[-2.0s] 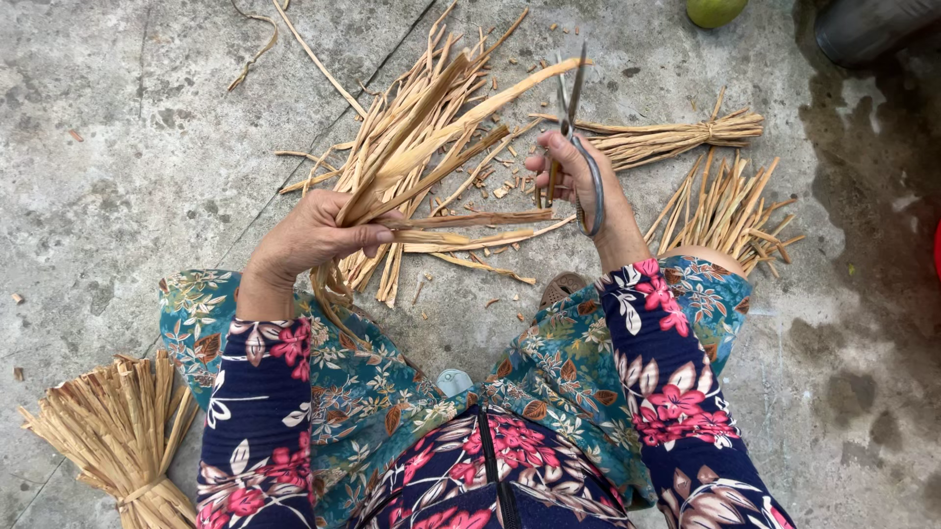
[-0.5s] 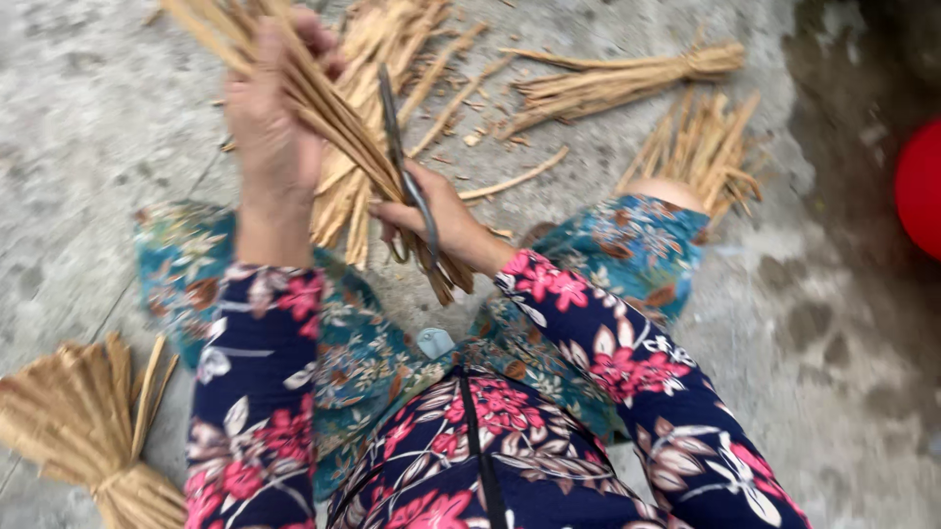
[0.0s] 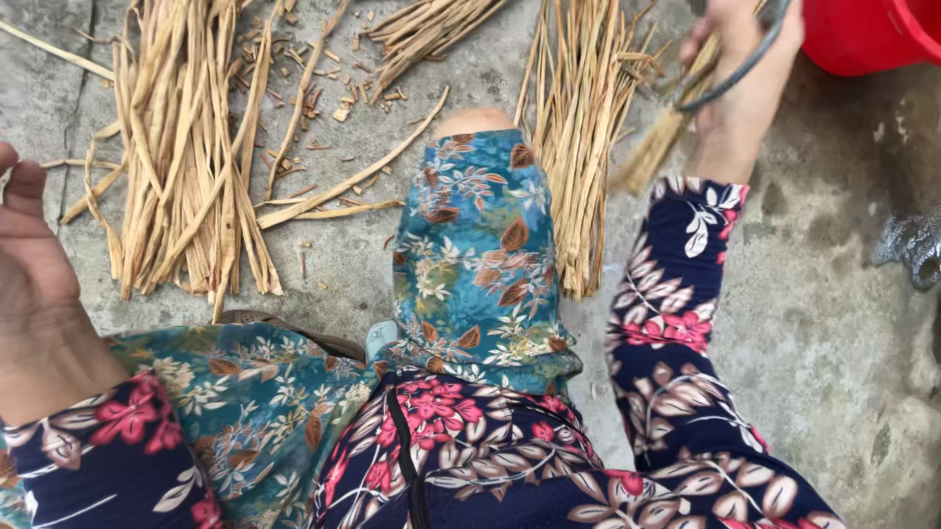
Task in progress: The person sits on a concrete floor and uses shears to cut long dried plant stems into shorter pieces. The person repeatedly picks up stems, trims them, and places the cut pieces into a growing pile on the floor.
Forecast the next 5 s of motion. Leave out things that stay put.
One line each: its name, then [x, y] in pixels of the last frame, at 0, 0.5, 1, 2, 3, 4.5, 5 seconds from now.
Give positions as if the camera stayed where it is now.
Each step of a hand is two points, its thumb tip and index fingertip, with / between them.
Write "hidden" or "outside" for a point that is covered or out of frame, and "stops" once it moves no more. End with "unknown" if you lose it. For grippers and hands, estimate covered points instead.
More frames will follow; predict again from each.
metal shears: [743, 51] [587, 170] [701, 150] outside [412, 12] outside [358, 11]
bunch of dried stems: hidden hidden hidden [209, 143] [124, 124] outside outside
left hand: outside outside [156, 177]/[142, 173] [238, 188]/[234, 175] [174, 124]/[153, 98] outside outside
right hand: [721, 4]/[724, 15] [565, 170]/[579, 168] [593, 119]/[611, 108] [432, 54]/[446, 15] [369, 38]/[379, 4] [363, 43]/outside [312, 53]/[323, 15]

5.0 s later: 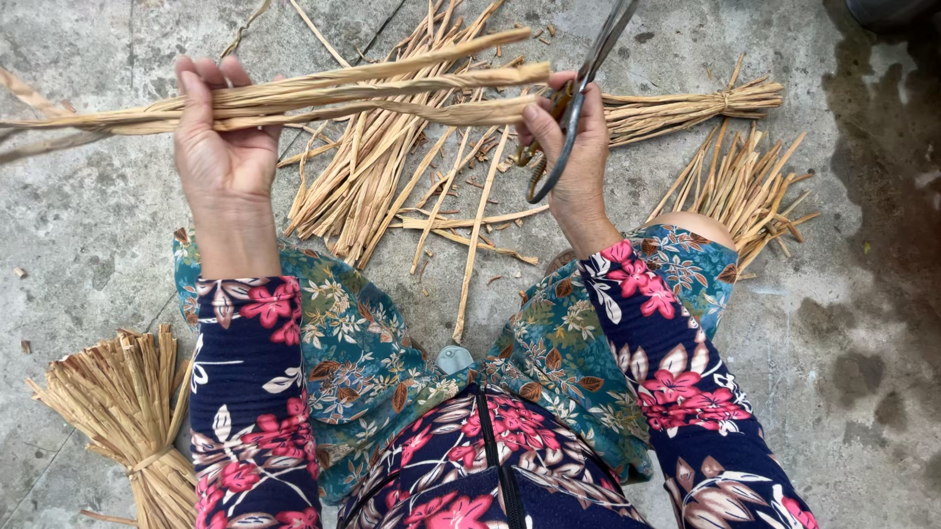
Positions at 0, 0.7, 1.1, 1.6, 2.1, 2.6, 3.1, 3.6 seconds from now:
metal shears: [578, 88] [536, 151] [543, 127] [581, 112] [456, 207] [470, 226] [619, 108] [663, 97]
bunch of dried stems: [279, 100] [251, 92] [266, 101] [234, 122] [348, 120] [346, 140] [411, 143] [405, 156]
left hand: [183, 76]/[180, 64] [114, 92]/[106, 83] [146, 82]/[138, 63] [180, 86]/[181, 72] [381, 108]/[389, 99] [335, 87]/[356, 79] [406, 174]/[403, 158] [393, 192]/[386, 173]
right hand: [531, 106]/[550, 84] [507, 171]/[515, 148] [517, 145]/[522, 133] [539, 126]/[556, 111] [429, 223]/[446, 192] [434, 241]/[450, 201] [578, 118]/[597, 93] [622, 99]/[627, 105]

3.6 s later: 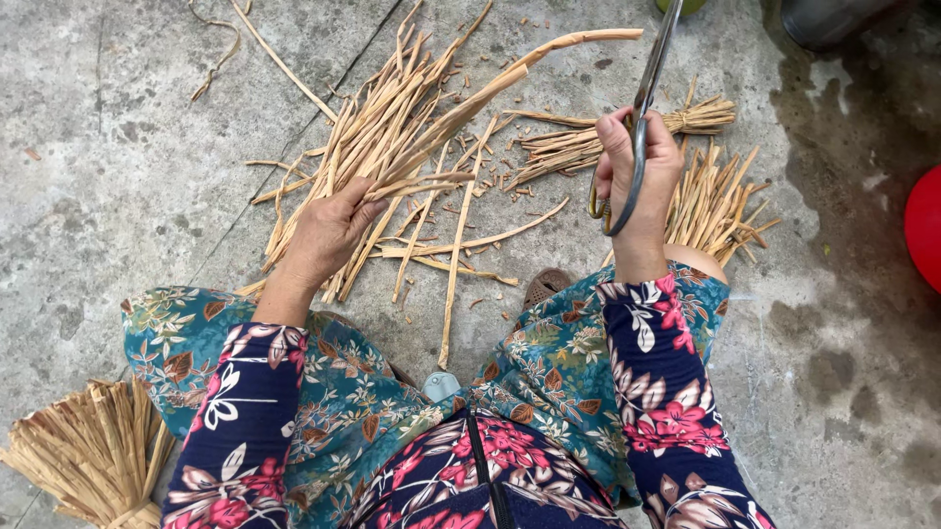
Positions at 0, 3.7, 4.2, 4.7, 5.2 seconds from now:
metal shears: [640, 118] [721, 331] [902, 302] [805, 217] [708, 132]
bunch of dried stems: [397, 169] [707, 307] hidden hidden hidden
right hand: [602, 118]/[607, 124] [700, 324]/[735, 335] [909, 259]/[931, 257] unknown

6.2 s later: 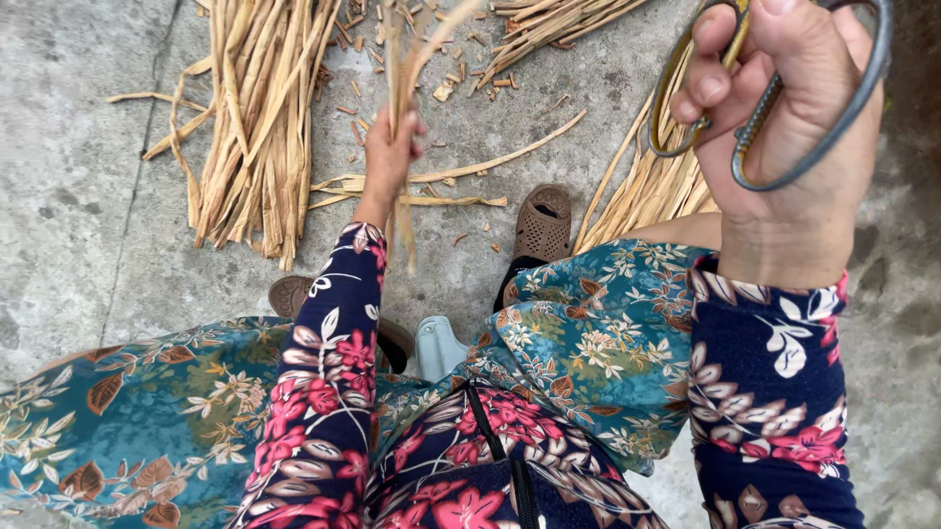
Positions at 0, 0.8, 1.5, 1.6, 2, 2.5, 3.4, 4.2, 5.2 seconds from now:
metal shears: [765, 66] [743, 89] [704, 36] [663, 48] [480, 123] [575, 66] [586, 86] [544, 132] outside
bunch of dried stems: [400, 103] [344, 130] [225, 70] [182, 116] [258, 101] [189, 121] [174, 183] [130, 256] outside
left hand: [412, 119]/[415, 110] [383, 110]/[378, 93] [268, 68]/[299, 50] [221, 69]/[266, 68] [289, 126]/[294, 101] [225, 138]/[259, 133] [194, 201]/[204, 180] [57, 124]/[129, 149] unknown
right hand: [779, 20]/[756, 47] [766, 15]/[740, 26] [674, 24]/outside [616, 60]/[613, 8] [447, 172]/[444, 101] [523, 99]/[530, 72] [529, 125]/[560, 49] [481, 193]/[504, 87] [934, 198]/outside

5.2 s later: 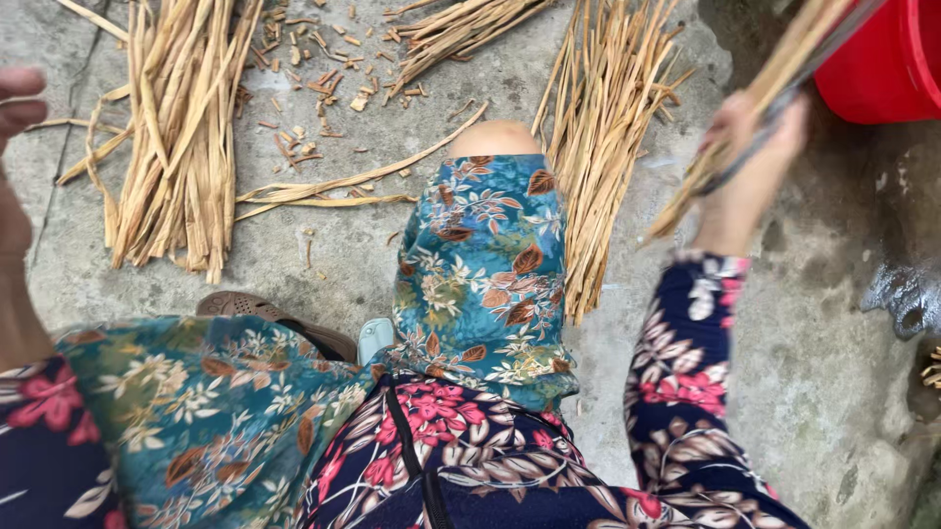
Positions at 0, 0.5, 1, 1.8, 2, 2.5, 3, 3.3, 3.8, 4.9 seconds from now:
metal shears: [772, 110] [641, 204] [605, 163] outside outside outside outside outside outside [357, 75]
bunch of dried stems: hidden hidden hidden [218, 109] [212, 109] [206, 107] [145, 82] [131, 97] [47, 45] [36, 133]
right hand: [731, 107]/[749, 92] [634, 200]/[639, 197] unknown

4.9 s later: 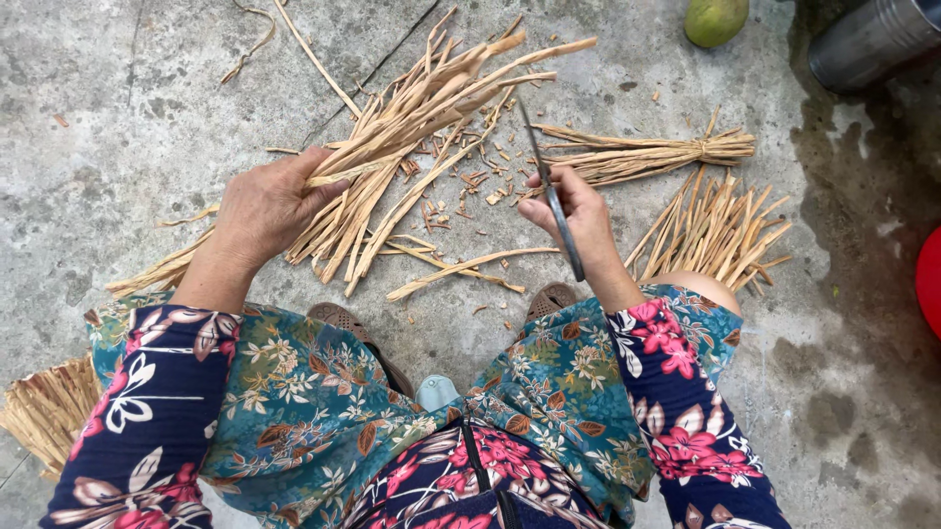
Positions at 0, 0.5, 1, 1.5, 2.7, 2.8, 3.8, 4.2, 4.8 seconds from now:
metal shears: [547, 184] [566, 165] [613, 161] [610, 154] [530, 188] [515, 187] [478, 188] [508, 156] [548, 157]
bunch of dried stems: [353, 159] [353, 182] [348, 161] [354, 170] [389, 107] [362, 108] [438, 165] [425, 171] [352, 172]
left hand: [345, 185]/[336, 162] [334, 213]/[334, 171] [318, 202]/[314, 166] [319, 207]/[315, 176] [407, 154]/[392, 133] [401, 120]/[404, 116] [434, 102]/[426, 78] [366, 73]/[392, 94] [256, 47]/[273, 83]
right hand: [523, 200]/[533, 182] [558, 174]/[539, 176] [587, 160]/[583, 167] [589, 157]/[579, 165] [494, 205]/[507, 177] [482, 217]/[495, 178] [450, 214]/[447, 220] [491, 165]/[468, 166] [505, 187]/[513, 155]

